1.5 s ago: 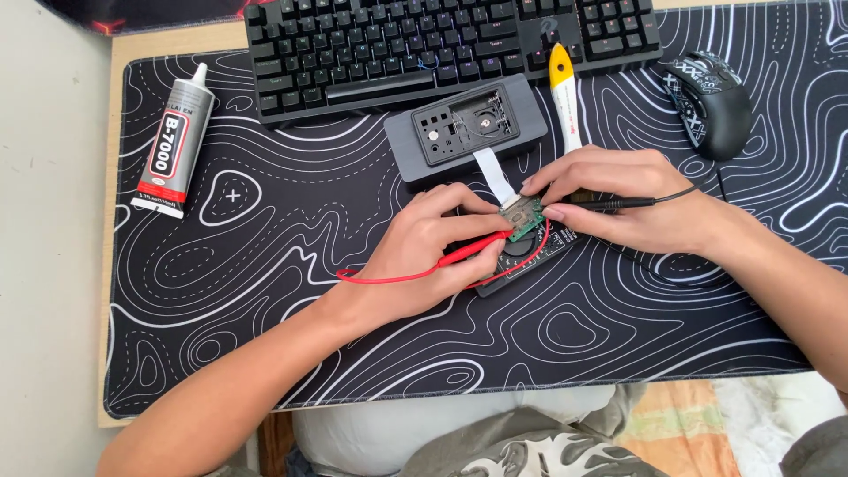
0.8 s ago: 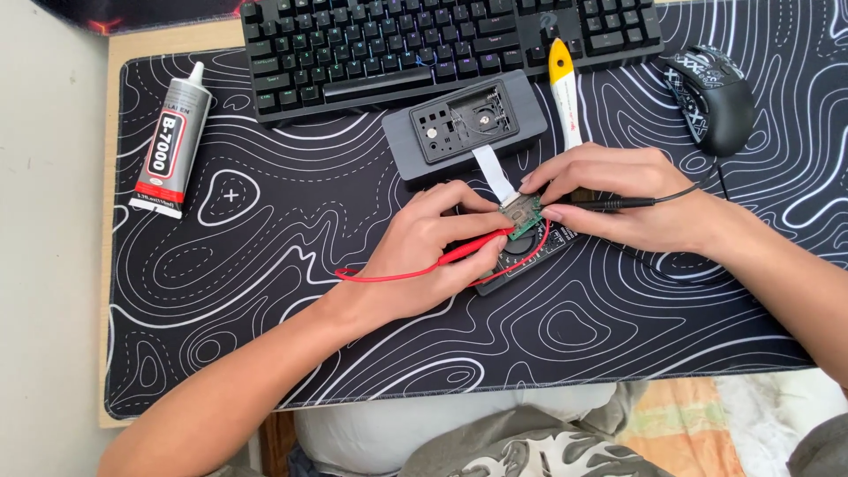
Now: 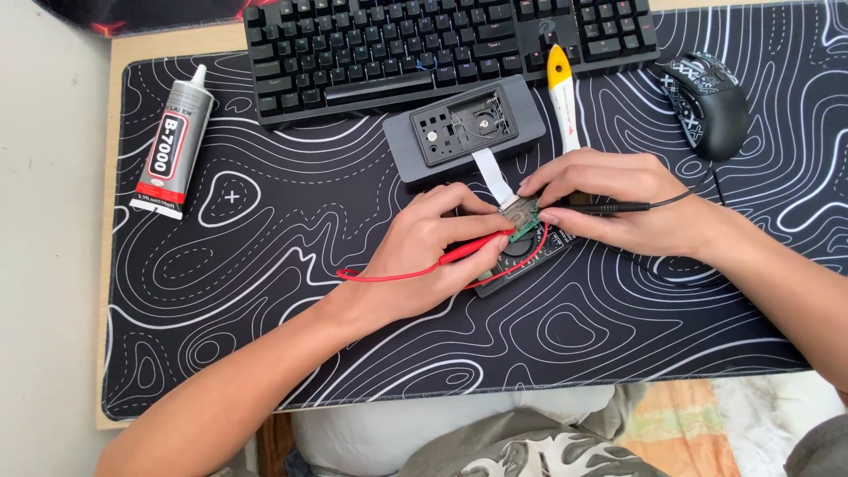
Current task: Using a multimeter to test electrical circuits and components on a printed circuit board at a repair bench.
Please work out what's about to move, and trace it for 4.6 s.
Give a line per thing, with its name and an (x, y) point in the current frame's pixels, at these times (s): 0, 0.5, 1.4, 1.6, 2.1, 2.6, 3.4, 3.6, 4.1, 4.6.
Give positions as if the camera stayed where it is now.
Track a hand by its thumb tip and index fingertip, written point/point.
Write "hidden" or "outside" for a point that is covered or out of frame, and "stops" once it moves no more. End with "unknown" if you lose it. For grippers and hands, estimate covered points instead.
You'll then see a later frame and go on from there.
red multimeter probe: (473, 246) (472, 247) (474, 249) (473, 246) (471, 245) (473, 244) (469, 242) (469, 244) (456, 234) (470, 232)
left hand: (505, 240)/(516, 225) (502, 241)/(515, 228) (503, 242)/(516, 228) (501, 241)/(515, 230) (501, 244)/(514, 228) (501, 244)/(518, 228) (497, 243)/(516, 227) (497, 244)/(513, 230) (487, 230)/(501, 223) (498, 237)/(509, 213)
right hand: (548, 222)/(539, 209) (546, 222)/(538, 209) (547, 223)/(538, 210) (547, 223)/(536, 209) (549, 215)/(540, 208) (542, 208)/(541, 208) (541, 201)/(538, 206) (544, 201)/(541, 206) (547, 213)/(540, 203) (544, 219)/(539, 207)

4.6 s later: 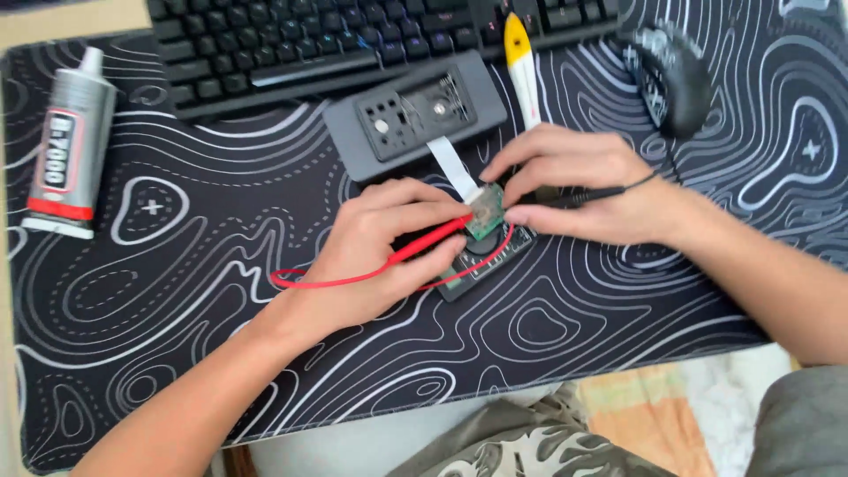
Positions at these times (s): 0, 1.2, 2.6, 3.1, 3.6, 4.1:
red multimeter probe: (431, 238) (406, 187) (407, 182) (420, 203) (432, 225) (439, 230)
black multimeter probe: (572, 199) (541, 166) (540, 180) stops
left hand: (462, 242)/(472, 215) (392, 188)/(412, 159) (410, 192)/(419, 175) (442, 221)/(449, 203) (458, 239)/(465, 222) (465, 246)/(468, 232)
right hand: (510, 219)/(504, 206) (523, 192)/(508, 176) (517, 202)/(505, 188) stops

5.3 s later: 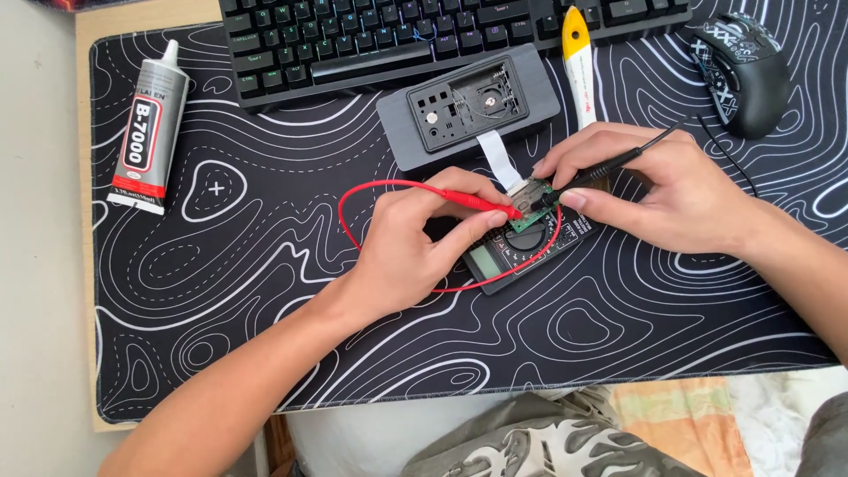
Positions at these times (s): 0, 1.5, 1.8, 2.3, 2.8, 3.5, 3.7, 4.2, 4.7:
red multimeter probe: (477, 203) (480, 206) (478, 206) (478, 205) (479, 202) (476, 203) (480, 213) (479, 236) (474, 241)
left hand: (500, 218)/(504, 205) (504, 217)/(506, 210) (502, 219)/(504, 209) (504, 219)/(505, 212) (502, 216)/(505, 207) (499, 213)/(501, 211) (506, 225)/(505, 210) (511, 240)/(518, 228) (504, 238)/(518, 222)
right hand: (564, 198)/(555, 186) (566, 199)/(557, 187) (566, 198)/(557, 188) (565, 198)/(557, 185) (563, 198)/(555, 186) (568, 191)/(560, 177) (569, 194)/(559, 181) (560, 215)/(550, 192) (560, 215)/(545, 194)

